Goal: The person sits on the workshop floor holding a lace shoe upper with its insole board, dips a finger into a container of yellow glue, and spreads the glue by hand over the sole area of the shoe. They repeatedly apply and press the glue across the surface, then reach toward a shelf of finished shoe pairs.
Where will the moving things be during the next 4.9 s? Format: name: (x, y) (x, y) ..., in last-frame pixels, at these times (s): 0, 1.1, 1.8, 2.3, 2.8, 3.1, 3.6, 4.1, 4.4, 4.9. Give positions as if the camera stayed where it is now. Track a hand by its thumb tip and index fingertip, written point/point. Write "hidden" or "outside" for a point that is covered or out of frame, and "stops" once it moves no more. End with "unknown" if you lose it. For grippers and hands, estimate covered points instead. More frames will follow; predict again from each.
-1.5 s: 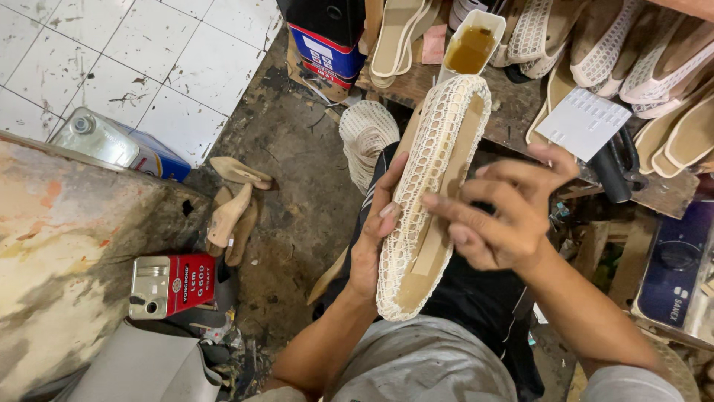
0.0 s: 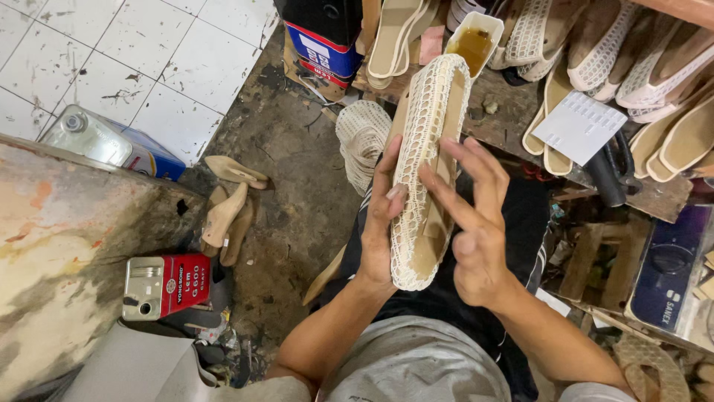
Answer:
cream lace shoe upper with tan insole board: (430, 173) (440, 189) stops
left hand: (394, 195)/(400, 138) (396, 194)/(416, 147) (389, 187)/(411, 147) (392, 188)/(414, 146) (397, 186)/(416, 146) (398, 187)/(417, 146) (396, 187)/(413, 147) stops
right hand: (464, 233)/(429, 166) (463, 260)/(433, 202) (444, 248)/(429, 202) (438, 252)/(430, 202) (440, 259)/(424, 209) (437, 271)/(420, 224) (435, 274)/(414, 236) (438, 268)/(416, 239) (438, 272)/(419, 245) (445, 256)/(425, 222)

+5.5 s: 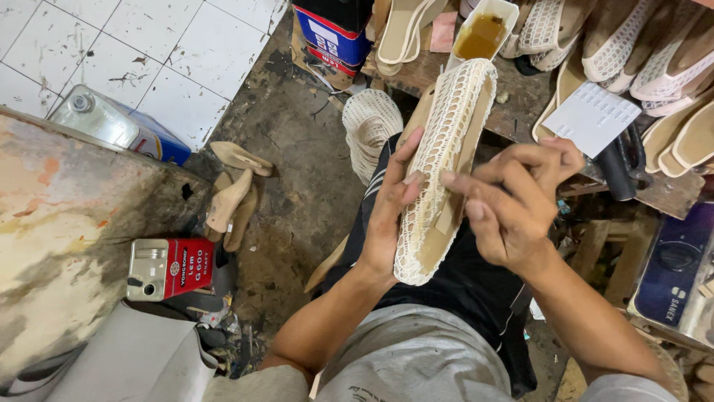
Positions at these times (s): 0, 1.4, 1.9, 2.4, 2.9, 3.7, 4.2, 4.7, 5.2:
cream lace shoe upper with tan insole board: (445, 172) (397, 148) (424, 141) (443, 159) (444, 165) (444, 170) (445, 170) (446, 173) (449, 183)
left hand: (409, 179)/(423, 131) (430, 190)/(366, 134) (449, 187)/(400, 143) (464, 204)/(422, 159) (465, 210)/(422, 161) (466, 214)/(422, 163) (466, 215)/(424, 162) (467, 214)/(427, 158) (473, 231)/(430, 155)
right hand: (464, 207)/(445, 180) (454, 66)/(483, 59) (476, 185)/(438, 130) (488, 222)/(450, 168) (493, 231)/(450, 181) (478, 241)/(443, 192) (475, 244)/(442, 198) (469, 240)/(440, 197) (463, 239)/(439, 197)

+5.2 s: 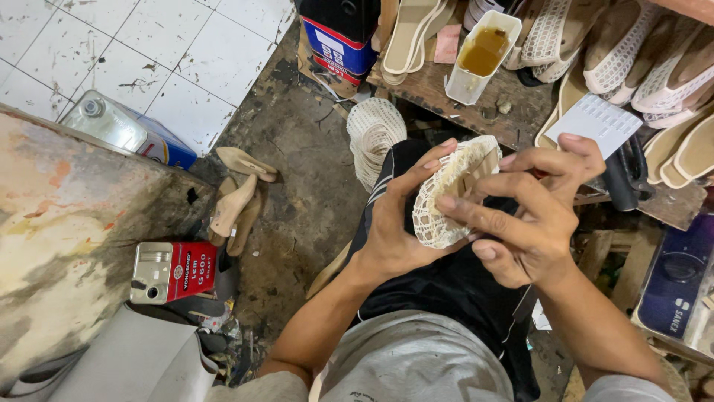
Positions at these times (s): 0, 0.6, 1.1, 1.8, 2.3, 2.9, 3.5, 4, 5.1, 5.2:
cream lace shoe upper with tan insole board: (454, 191) (457, 199) (442, 186) (422, 177) (453, 185) (460, 199) (456, 210) (453, 227) (445, 248) (444, 248)
left hand: (477, 239)/(435, 163) (475, 247)/(439, 169) (456, 227)/(421, 149) (427, 208)/(387, 128) (460, 229)/(425, 137) (467, 239)/(434, 144) (462, 239)/(431, 142) (454, 234)/(432, 143) (443, 217)/(438, 144) (443, 216)/(438, 144)
right hand: (467, 245)/(445, 204) (462, 239)/(446, 205) (525, 132)/(499, 118) (483, 71)/(483, 84) (492, 228)/(463, 163) (492, 228)/(472, 161) (479, 224)/(464, 171) (478, 205)/(463, 159) (466, 197)/(464, 160) (467, 201)/(464, 166)

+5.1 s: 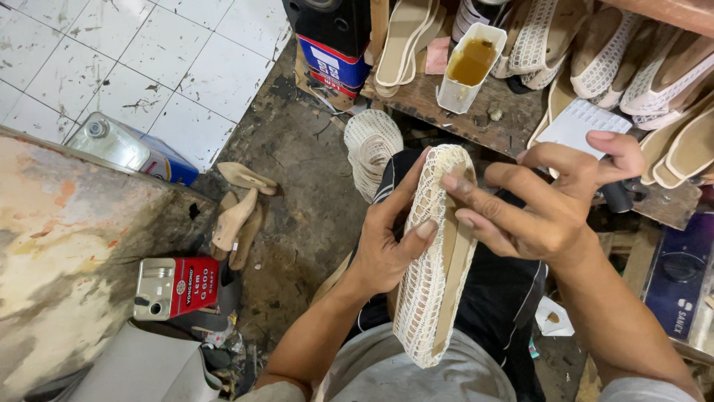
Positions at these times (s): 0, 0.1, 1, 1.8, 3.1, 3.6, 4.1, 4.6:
cream lace shoe upper with tan insole board: (436, 255) (435, 254) (434, 255) (404, 226) (438, 243) (435, 244) stops
left hand: (432, 224)/(426, 153) (432, 223)/(426, 153) (415, 206)/(420, 157) (365, 181)/(383, 153) (418, 205)/(431, 155) (416, 203)/(428, 154) (412, 199)/(427, 154) (408, 198)/(424, 156)
right hand: (453, 203)/(449, 168) (455, 207)/(450, 174) (475, 196)/(462, 177) (466, 69)/(479, 83) (471, 225)/(458, 180) (459, 223)/(453, 184) (456, 226)/(448, 195) (453, 238)/(444, 204)

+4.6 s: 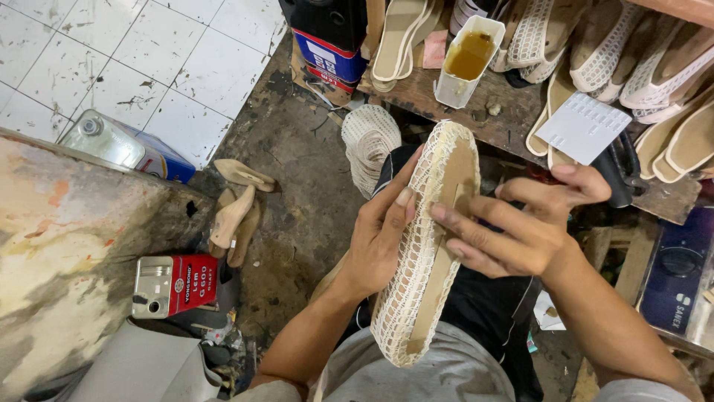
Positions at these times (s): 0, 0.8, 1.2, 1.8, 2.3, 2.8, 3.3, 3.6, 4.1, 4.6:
cream lace shoe upper with tan insole board: (427, 243) (380, 203) (416, 210) (421, 223) (421, 223) (421, 220) (423, 219) (421, 216) (420, 213) (417, 210)
left hand: (404, 196)/(421, 153) (345, 187)/(369, 156) (398, 202)/(397, 155) (405, 214)/(405, 162) (405, 213)/(406, 162) (402, 209)/(405, 160) (403, 208)/(405, 159) (402, 204)/(403, 156) (397, 203)/(398, 155) (397, 202)/(394, 153)
right hand: (451, 236)/(441, 202) (457, 61)/(470, 66) (465, 188)/(447, 126) (472, 218)/(451, 161) (463, 213)/(446, 167) (453, 224)/(443, 182) (455, 238)/(442, 191) (453, 250)/(439, 208) (451, 257)/(436, 221) (445, 263)/(429, 230)

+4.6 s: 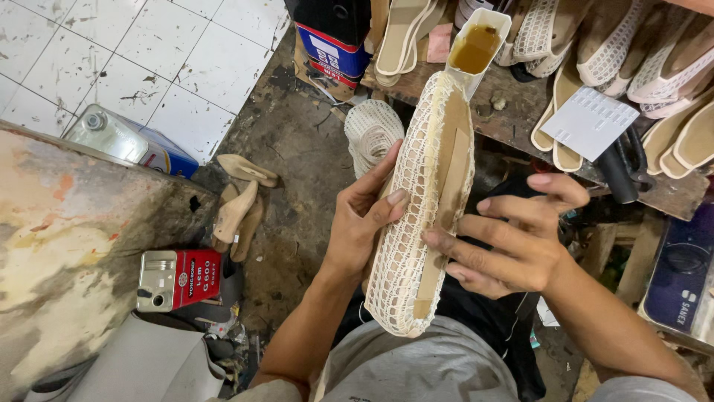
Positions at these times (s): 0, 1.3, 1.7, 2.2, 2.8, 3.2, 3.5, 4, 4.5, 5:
cream lace shoe upper with tan insole board: (422, 204) (425, 224) (414, 178) (384, 174) (401, 153) (424, 161) (429, 169) (431, 168) (426, 167) (421, 166)
left hand: (401, 196)/(398, 147) (409, 213)/(416, 161) (352, 209)/(369, 141) (380, 207)/(353, 167) (406, 195)/(384, 163) (423, 214)/(406, 187) (423, 221)/(410, 197) (425, 223)/(414, 196) (422, 222)/(409, 196) (420, 221)/(406, 194)
right hand: (449, 257)/(434, 224) (487, 181)/(467, 154) (481, 118)/(495, 73) (452, 79)/(472, 54) (474, 164)/(446, 136) (467, 211)/(444, 155) (474, 203)/(451, 155) (475, 224)/(449, 177) (465, 233)/(441, 197) (453, 242)/(431, 208)

